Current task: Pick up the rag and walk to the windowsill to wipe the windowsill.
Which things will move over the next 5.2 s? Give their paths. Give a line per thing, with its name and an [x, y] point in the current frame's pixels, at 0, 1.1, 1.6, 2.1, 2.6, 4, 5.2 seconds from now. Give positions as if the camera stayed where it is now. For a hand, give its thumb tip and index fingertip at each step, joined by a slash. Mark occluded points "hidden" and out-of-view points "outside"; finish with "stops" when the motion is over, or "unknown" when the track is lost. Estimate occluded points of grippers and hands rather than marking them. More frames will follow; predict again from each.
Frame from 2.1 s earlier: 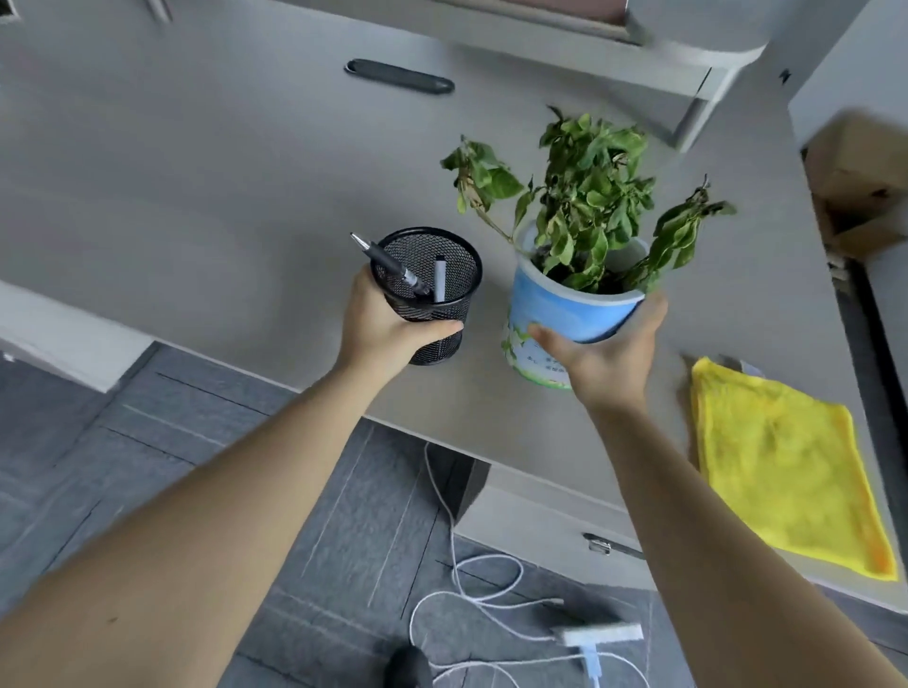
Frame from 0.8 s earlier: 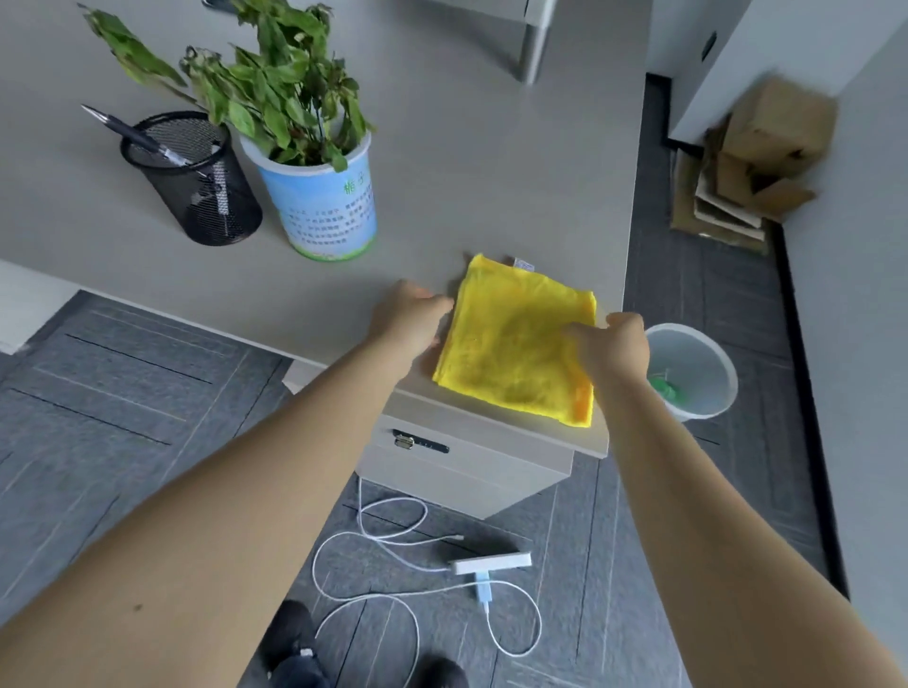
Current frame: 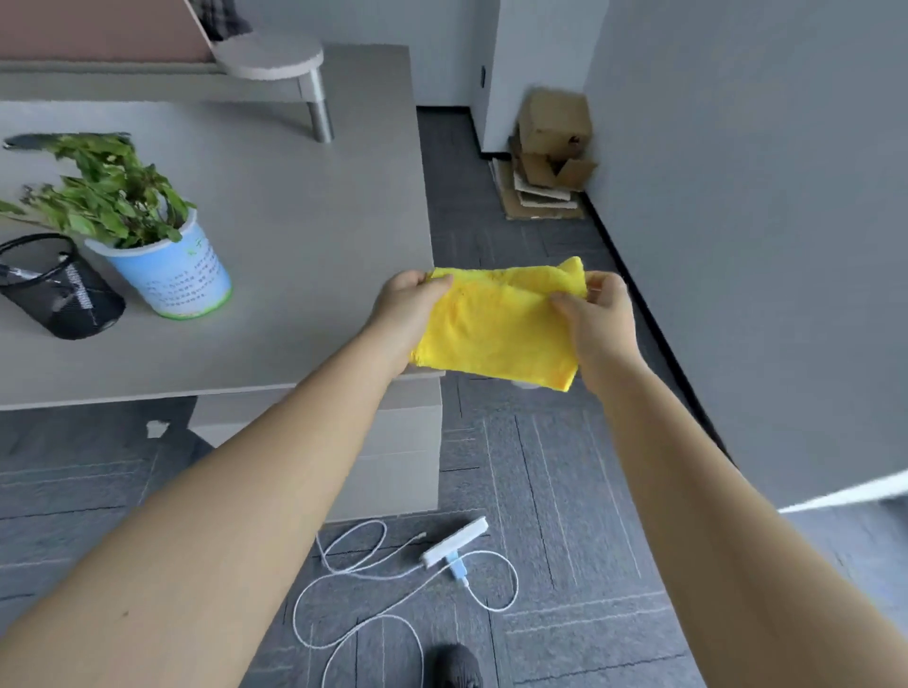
yellow rag: [499, 323] outside outside outside outside outside outside
left hand: [451, 280]/[450, 288] outside outside outside outside outside outside
right hand: [555, 291]/[569, 273] outside outside outside outside outside outside

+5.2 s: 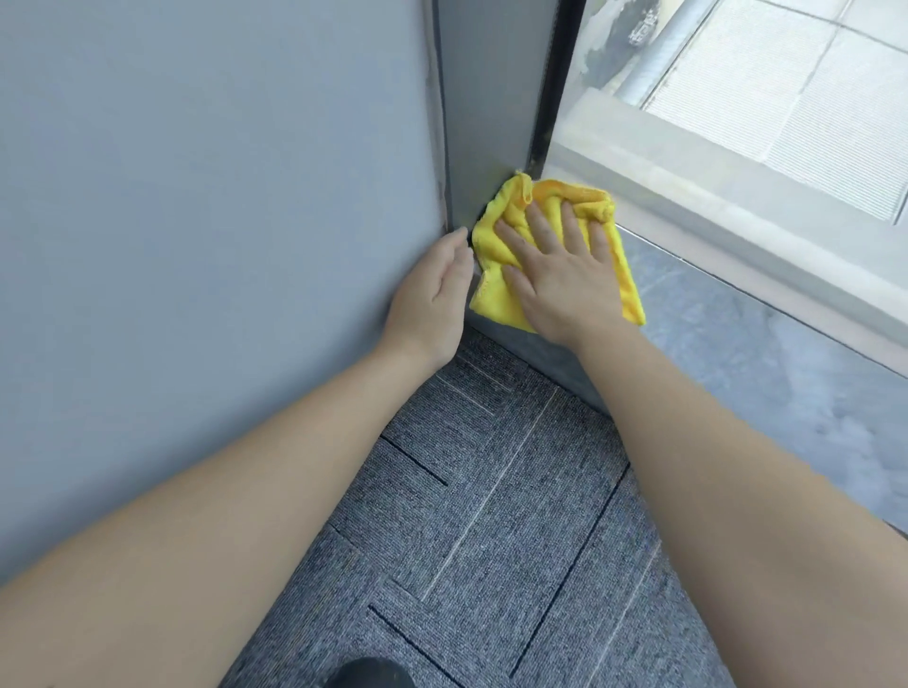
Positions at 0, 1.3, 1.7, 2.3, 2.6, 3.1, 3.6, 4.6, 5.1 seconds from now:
yellow rag: [553, 248] [711, 348] [670, 324] [841, 415] [768, 372] outside [830, 411] [868, 459] outside
left hand: [473, 249]/[468, 231] [568, 253]/[578, 242] [591, 275]/[589, 257] [714, 321]/[693, 299] [675, 298]/[673, 279] [756, 338]/[737, 314] [748, 334]/[737, 320] [802, 360]/[769, 325] [852, 412]/[827, 374]
right hand: [503, 260]/[496, 214] [646, 335]/[702, 289] [621, 312]/[649, 262] [777, 376]/[856, 358] [715, 331]/[794, 316] [860, 453]/outside [771, 379]/[827, 341] [800, 450]/[836, 387] outside

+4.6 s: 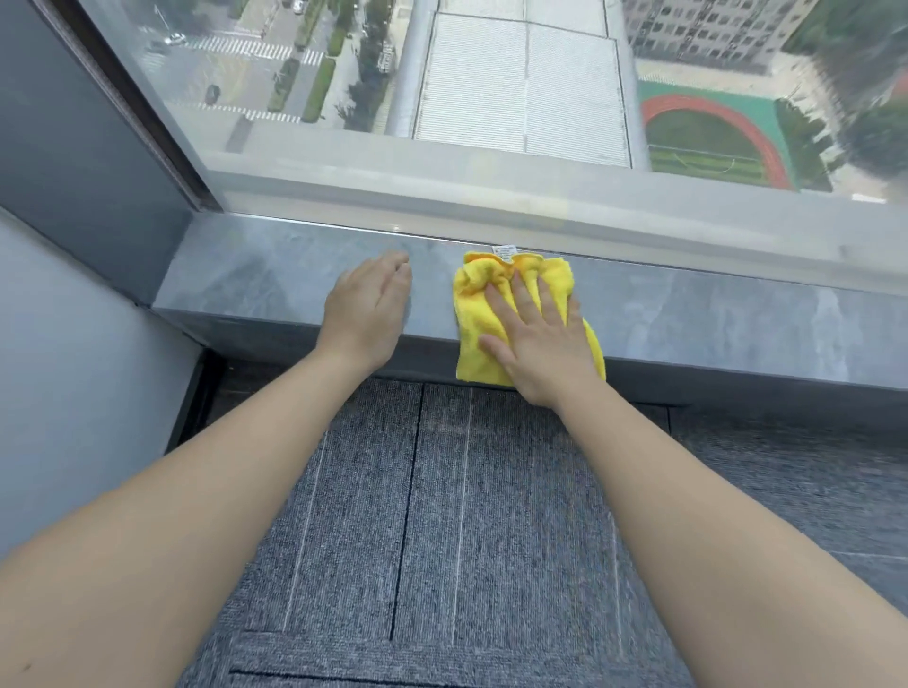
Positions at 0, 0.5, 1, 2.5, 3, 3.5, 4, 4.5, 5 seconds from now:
yellow rag: [522, 315] [673, 320] [597, 339] [771, 329] [777, 352] [866, 338] [901, 356] outside outside
left hand: [407, 266]/[410, 252] [484, 288]/[475, 270] [517, 293]/[489, 278] [648, 321]/[624, 289] [692, 321]/[659, 287] [753, 327]/[719, 297] [795, 322]/[746, 298] [849, 309]/[801, 292] [900, 312]/[840, 307]
right hand: [481, 330]/[487, 276] [606, 305]/[676, 287] [570, 359]/[540, 325] [722, 300]/[778, 287] [762, 364]/[718, 313] [814, 308]/[878, 303] [863, 359]/[860, 316] [864, 316]/outside outside

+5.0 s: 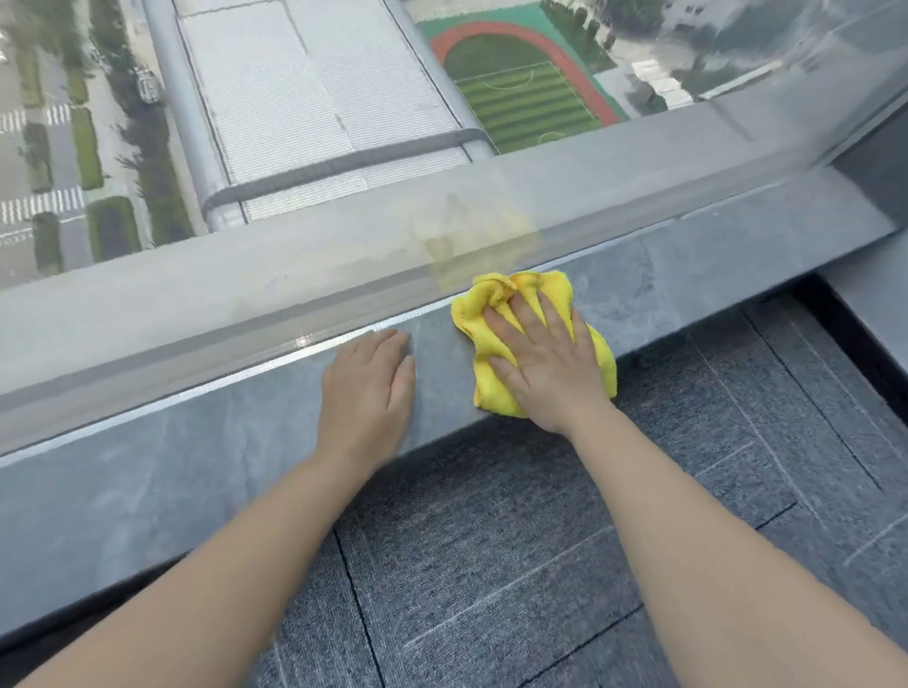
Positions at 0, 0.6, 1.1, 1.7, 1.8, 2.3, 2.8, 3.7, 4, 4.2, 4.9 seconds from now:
yellow rag: [531, 340] [556, 314] [655, 289] [625, 316] [653, 313] [713, 261] [693, 290] [695, 277] [764, 250] [790, 226] [777, 241]
left hand: [414, 354]/[407, 339] [481, 362]/[447, 348] [558, 335]/[513, 311] [573, 319]/[523, 299] [574, 315]/[538, 293] [611, 299]/[565, 274] [624, 311]/[574, 281] [679, 278]/[609, 260] [733, 261]/[670, 242] [735, 253]/[682, 233] [746, 230]/[693, 223]
right hand: [490, 350]/[485, 300] [507, 316]/[529, 268] [613, 300]/[639, 250] [613, 347]/[592, 336] [635, 340]/[623, 322] [663, 258]/[710, 223] [667, 302]/[643, 263] [668, 288]/[640, 254] [735, 255]/[731, 220] [751, 228]/[781, 197] [756, 247]/[738, 214]

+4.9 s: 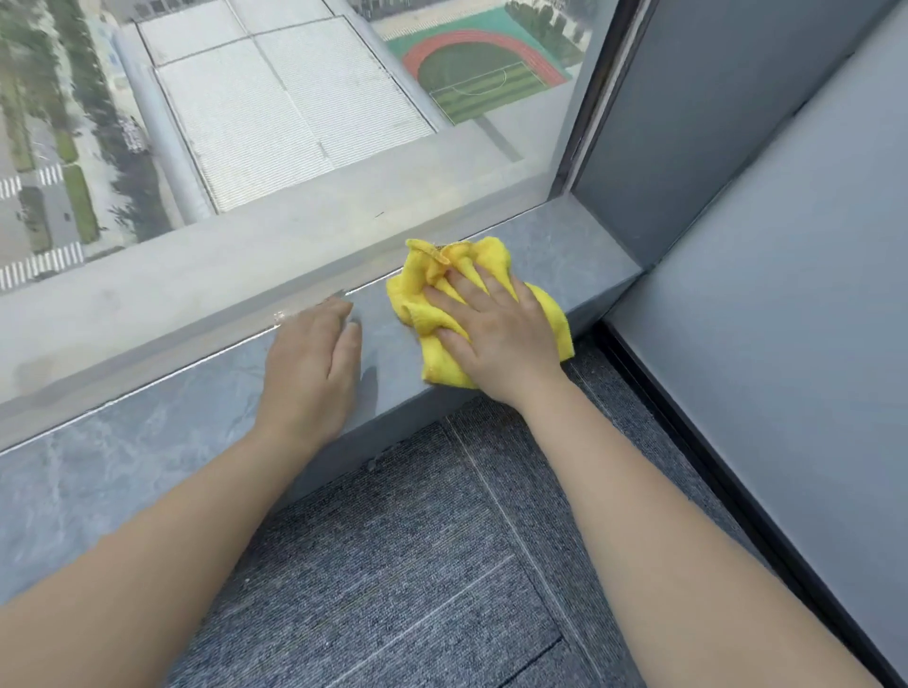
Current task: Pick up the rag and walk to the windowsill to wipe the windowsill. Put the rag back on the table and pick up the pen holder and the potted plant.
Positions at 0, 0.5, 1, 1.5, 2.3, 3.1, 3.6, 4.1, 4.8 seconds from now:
yellow rag: [471, 309] [566, 245] [511, 278] [289, 402] hidden hidden hidden hidden hidden
left hand: [359, 322]/[352, 303] [393, 316]/[390, 303] [294, 343]/[314, 323] [93, 492]/[125, 452] unknown
right hand: [436, 323]/[423, 279] [524, 239]/[552, 203] [462, 275]/[486, 231] [224, 429]/[249, 354] unknown

